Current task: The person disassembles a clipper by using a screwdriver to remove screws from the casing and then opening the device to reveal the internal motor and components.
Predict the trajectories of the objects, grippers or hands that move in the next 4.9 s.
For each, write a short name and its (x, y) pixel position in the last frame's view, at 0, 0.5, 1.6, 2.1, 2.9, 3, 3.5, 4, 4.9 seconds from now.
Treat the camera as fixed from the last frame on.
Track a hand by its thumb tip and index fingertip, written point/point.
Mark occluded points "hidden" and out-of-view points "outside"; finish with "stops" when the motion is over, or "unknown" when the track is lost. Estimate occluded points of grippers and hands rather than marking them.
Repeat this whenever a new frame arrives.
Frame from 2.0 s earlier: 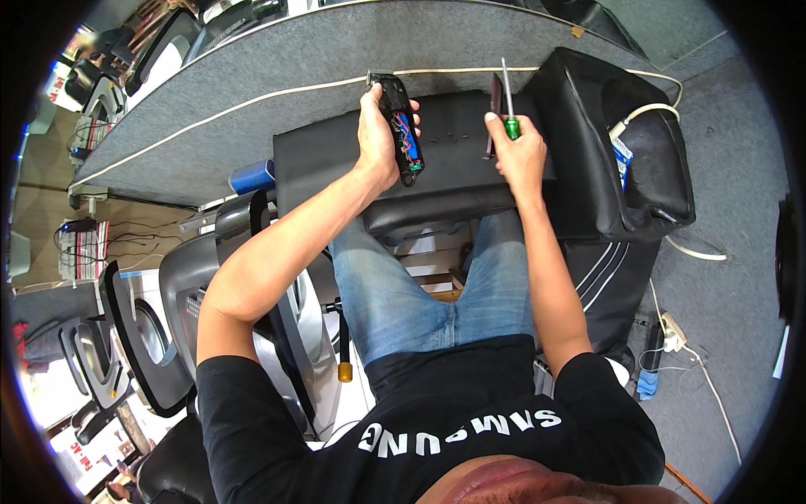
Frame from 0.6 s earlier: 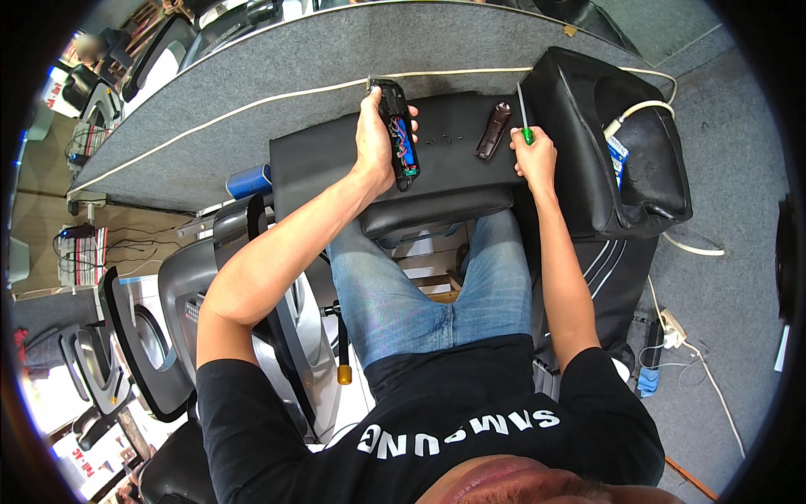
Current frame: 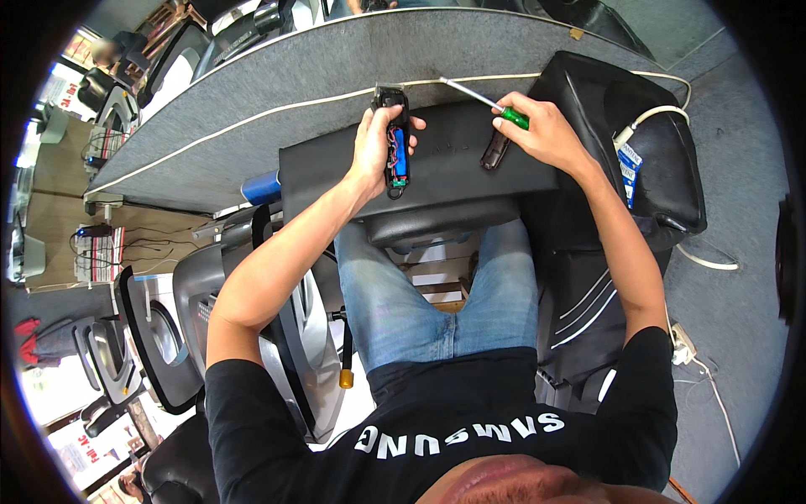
green-handled screwdriver: (500, 110) (482, 122) (483, 137) (481, 141) (478, 154) stops
left hand: (394, 104)/(399, 111) (391, 116)/(398, 119) (420, 137)/(407, 126) (424, 143)/(406, 124) (423, 143)/(401, 114) (422, 146)/(400, 120) (424, 157)/(403, 130) (426, 148)/(406, 119) (426, 145)/(405, 117)
right hand: (499, 123)/(503, 112) (484, 136)/(482, 122) (485, 148)/(478, 139) (483, 150)/(477, 143) (478, 138)/(469, 160) (479, 138)/(470, 160) (472, 157)/(470, 162) (477, 143)/(467, 168) unknown

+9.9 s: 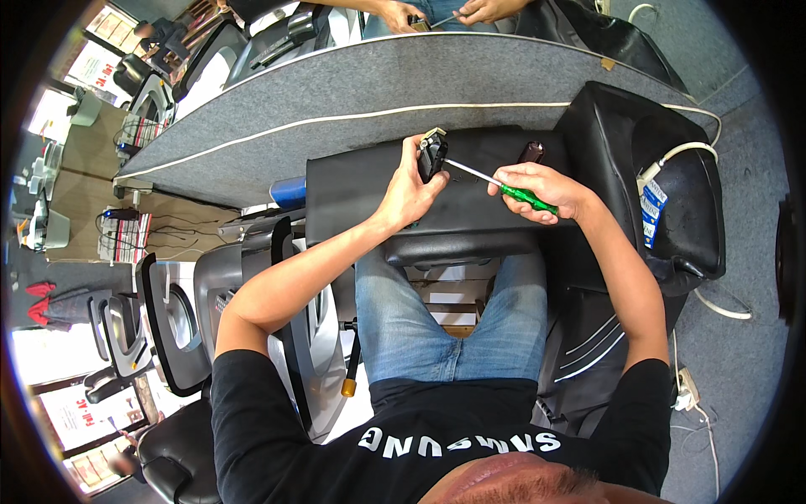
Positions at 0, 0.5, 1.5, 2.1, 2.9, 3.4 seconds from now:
left hand: (448, 174)/(429, 139) (448, 177)/(433, 142) (445, 186)/(429, 163) stops
right hand: (499, 172)/(495, 195) (502, 173)/(494, 198) (507, 180)/(496, 176) (494, 187)/(495, 169) stops

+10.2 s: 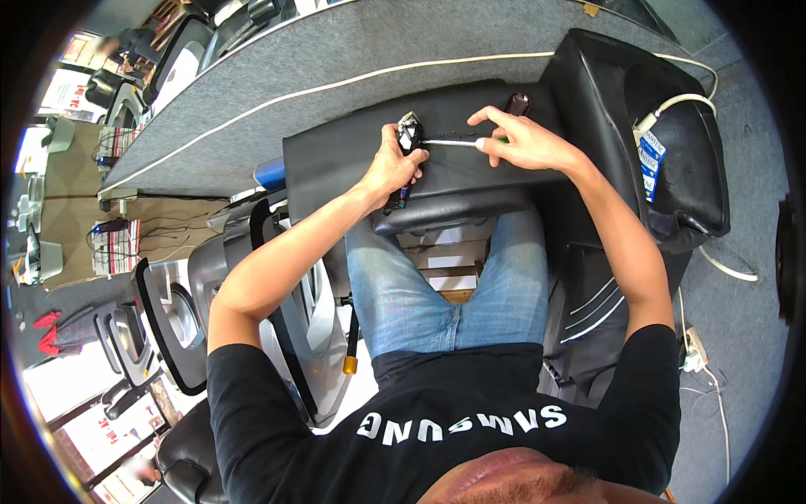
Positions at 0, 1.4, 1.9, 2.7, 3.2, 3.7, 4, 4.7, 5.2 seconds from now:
black hair clipper: (407, 150) (428, 148) (428, 149) (427, 150) (423, 149) (424, 148) (421, 151) (420, 152) (423, 141)
green-handled screwdriver: (480, 145) (466, 132) (466, 134) (461, 140) (478, 135) (485, 134) (484, 163) (481, 182) (481, 183)
left hand: (426, 153)/(405, 134) (449, 152)/(425, 133) (448, 154)/(426, 136) (447, 155)/(424, 136) (440, 156)/(416, 134) (441, 156)/(420, 134) (447, 149)/(431, 129) (445, 152)/(435, 131) (439, 151)/(430, 121)
right hand: (480, 144)/(474, 125) (442, 136)/(449, 138) (448, 133)/(455, 136) (443, 141)/(448, 142) (464, 135)/(471, 135) (471, 135)/(480, 130) (478, 174)/(482, 155) (473, 191)/(473, 166) (482, 190)/(472, 168)

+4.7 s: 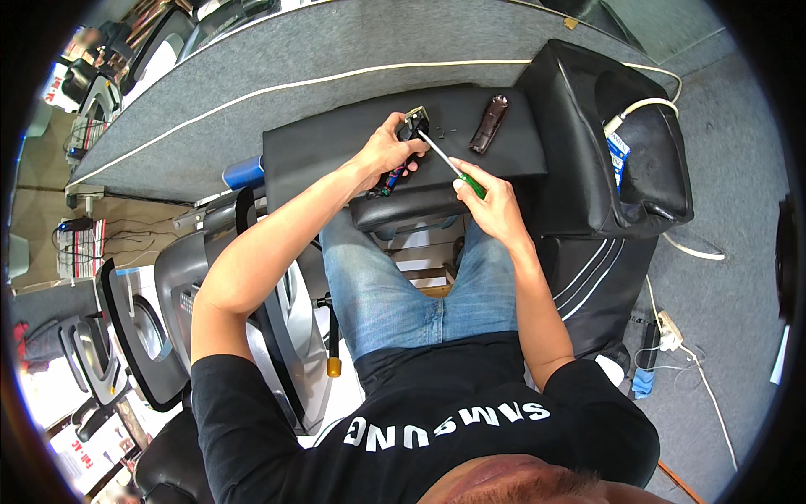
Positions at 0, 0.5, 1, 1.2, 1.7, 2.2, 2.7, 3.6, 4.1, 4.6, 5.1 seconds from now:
left hand: (428, 147)/(417, 128) (422, 147)/(414, 118) (416, 147)/(413, 116) (415, 145)/(409, 118) (411, 144)/(403, 116) stops
right hand: (457, 183)/(456, 161) (466, 181)/(455, 162) (462, 175)/(456, 155) (466, 172)/(465, 150) (457, 174)/(467, 139) (459, 174)/(470, 135) (459, 176)/(471, 140) (456, 179)/(466, 150) stops

